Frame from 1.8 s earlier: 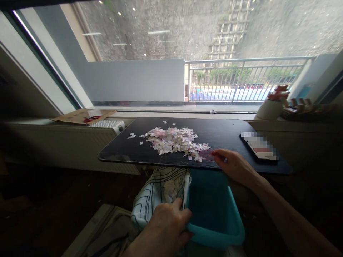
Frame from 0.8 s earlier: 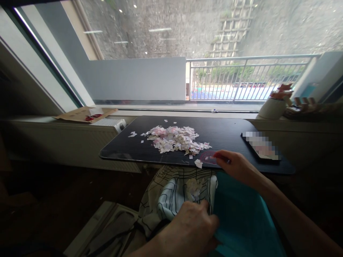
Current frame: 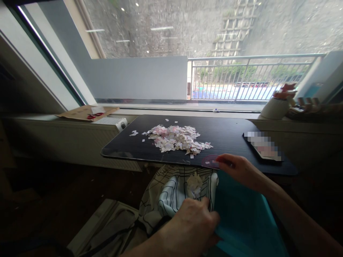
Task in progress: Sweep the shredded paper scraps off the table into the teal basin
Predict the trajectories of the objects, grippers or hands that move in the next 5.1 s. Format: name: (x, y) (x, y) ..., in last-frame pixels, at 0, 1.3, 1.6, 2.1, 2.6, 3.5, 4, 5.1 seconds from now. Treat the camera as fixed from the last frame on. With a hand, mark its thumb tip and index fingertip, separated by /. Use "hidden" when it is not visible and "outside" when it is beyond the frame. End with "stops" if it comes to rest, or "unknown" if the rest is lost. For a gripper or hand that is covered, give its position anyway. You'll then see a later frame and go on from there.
teal plastic basin: (245, 216) (189, 199) (192, 199) (197, 201) (197, 200) (197, 197) (199, 197) (208, 208)
white container with striped lining: (189, 193) (140, 192) (143, 192) (147, 191) (148, 190) (149, 189) (151, 189) (157, 197)
translucent pink protractor: (212, 161) (202, 152) (203, 150) (208, 150) (203, 151) (208, 158) (207, 157) (207, 148)
left hand: (219, 240)/(211, 228) (165, 221)/(167, 214) (168, 223)/(169, 216) (172, 221)/(172, 217) (174, 220)/(173, 216) (175, 215)/(175, 211) (177, 216)/(176, 211) (181, 230)/(182, 228)
right hand: (220, 160)/(217, 161) (210, 155)/(207, 156) (211, 152)/(208, 153) (213, 152)/(210, 153) (211, 154)/(207, 155) (214, 158)/(209, 159) (216, 158)/(210, 157) (215, 151)/(213, 149)

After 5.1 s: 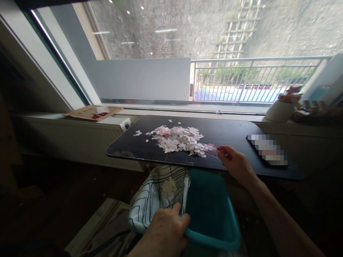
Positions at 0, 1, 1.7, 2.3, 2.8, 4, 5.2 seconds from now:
teal plastic basin: (211, 210) (210, 207) (210, 207) (241, 217) (234, 213) (231, 212) (252, 222)
white container with striped lining: (160, 198) (159, 196) (159, 195) (188, 190) (182, 190) (179, 190) (196, 190)
translucent pink protractor: (211, 150) (213, 152) (218, 155) (215, 163) (205, 150) (204, 154) (220, 168)
left hand: (184, 232)/(185, 229) (184, 233)/(185, 229) (185, 230)/(185, 228) (215, 233)/(208, 225) (206, 226)/(202, 219) (208, 227)/(201, 220) (228, 237)/(217, 222)
right hand: (219, 153)/(217, 150) (221, 155)/(218, 153) (224, 156)/(222, 155) (222, 164)/(220, 163) (212, 153)/(209, 152) (210, 157)/(208, 156) (230, 171)/(227, 169)

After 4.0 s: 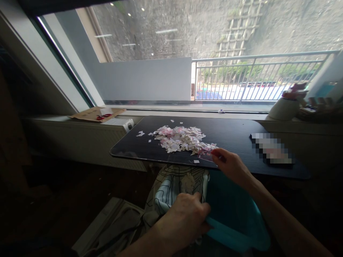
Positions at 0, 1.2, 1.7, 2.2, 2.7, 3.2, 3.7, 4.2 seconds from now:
teal plastic basin: (235, 212) (257, 222) (249, 219) (240, 215) (239, 214) (236, 212) (233, 212) (232, 210)
white container with striped lining: (182, 189) (199, 190) (191, 189) (186, 189) (184, 189) (183, 188) (181, 188) (179, 188)
translucent pink protractor: (207, 153) (223, 168) (211, 149) (208, 149) (212, 148) (210, 149) (217, 150) (222, 151)
left hand: (212, 227)/(205, 219) (232, 237)/(221, 221) (221, 231)/(212, 220) (212, 228)/(206, 220) (213, 230)/(207, 220) (210, 229)/(206, 219) (206, 227)/(203, 218) (207, 226)/(202, 219)
right hand: (213, 156)/(211, 155) (233, 170)/(230, 169) (220, 154)/(216, 152) (216, 153)/(213, 152) (219, 151)/(215, 150) (220, 151)/(216, 151) (226, 151)/(222, 150) (228, 153)/(225, 151)

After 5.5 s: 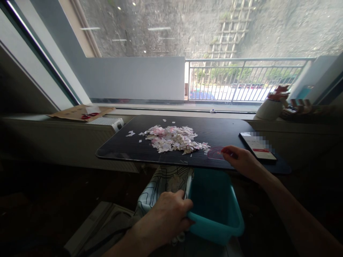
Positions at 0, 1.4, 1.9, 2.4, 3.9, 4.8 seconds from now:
teal plastic basin: (214, 204) (211, 201) (211, 203) (212, 204) (210, 204) (202, 201)
white container with striped lining: (165, 188) (163, 186) (163, 186) (162, 188) (160, 189) (155, 188)
translucent pink protractor: (217, 153) (229, 146) (225, 143) (222, 143) (223, 142) (215, 149)
left hand: (191, 221)/(187, 217) (189, 219)/(184, 213) (189, 219)/(185, 214) (189, 221)/(185, 216) (184, 222)/(184, 216) (176, 219)/(178, 213)
right hand: (223, 153)/(220, 152) (234, 147)/(232, 145) (221, 156)/(219, 157) (218, 151)/(219, 155) (220, 142)/(219, 138) (222, 149)/(216, 146)

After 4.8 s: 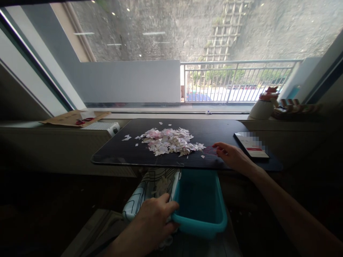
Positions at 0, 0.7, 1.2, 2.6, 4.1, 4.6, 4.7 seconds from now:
teal plastic basin: (199, 203) (233, 214) (234, 213) (194, 201) (234, 214) stops
white container with striped lining: (152, 193) (180, 190) (181, 189) (146, 190) (180, 193) stops
translucent pink protractor: (211, 151) (204, 152) (205, 151) (197, 145) (197, 158) (197, 159) (197, 164)
left hand: (174, 223)/(176, 217) (207, 231)/(199, 222) (208, 228)/(202, 219) (172, 216)/(171, 213) (208, 235)/(202, 224) (208, 231)/(201, 220) (208, 231)/(201, 220)
right hand: (217, 151)/(211, 147) (211, 151)/(205, 149) (213, 154)/(206, 151) (204, 146)/(198, 143) (206, 158)/(198, 156) (207, 161)/(199, 158) (205, 162)/(198, 159)

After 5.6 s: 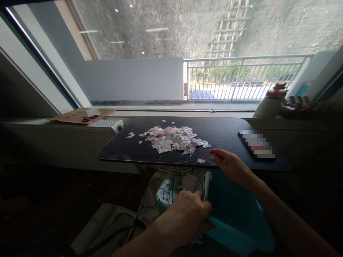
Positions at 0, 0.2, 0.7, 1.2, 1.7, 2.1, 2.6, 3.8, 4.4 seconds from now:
teal plastic basin: (238, 212) (238, 211) (228, 207) (228, 207) (228, 207) (223, 205) (213, 199) stops
white container with striped lining: (183, 188) (183, 187) (177, 188) (177, 187) (176, 188) (173, 186) (164, 183) stops
translucent pink protractor: (208, 156) (204, 163) (216, 147) (210, 146) (213, 144) (211, 143) (208, 143) (219, 157) (218, 160)
left hand: (212, 227)/(205, 217) (212, 225)/(207, 217) (202, 224)/(197, 216) (203, 226)/(198, 217) (203, 227)/(198, 218) (199, 220)/(195, 215) (192, 212)/(188, 207) (192, 210)/(189, 205) (193, 210)/(191, 205)
right hand: (214, 157)/(209, 153) (212, 163)/(205, 159) (220, 146)/(217, 142) (215, 146)/(211, 142) (218, 144)/(215, 141) (218, 143)/(213, 140) (217, 143)/(210, 140) (226, 155)/(221, 154) (224, 157)/(219, 155)

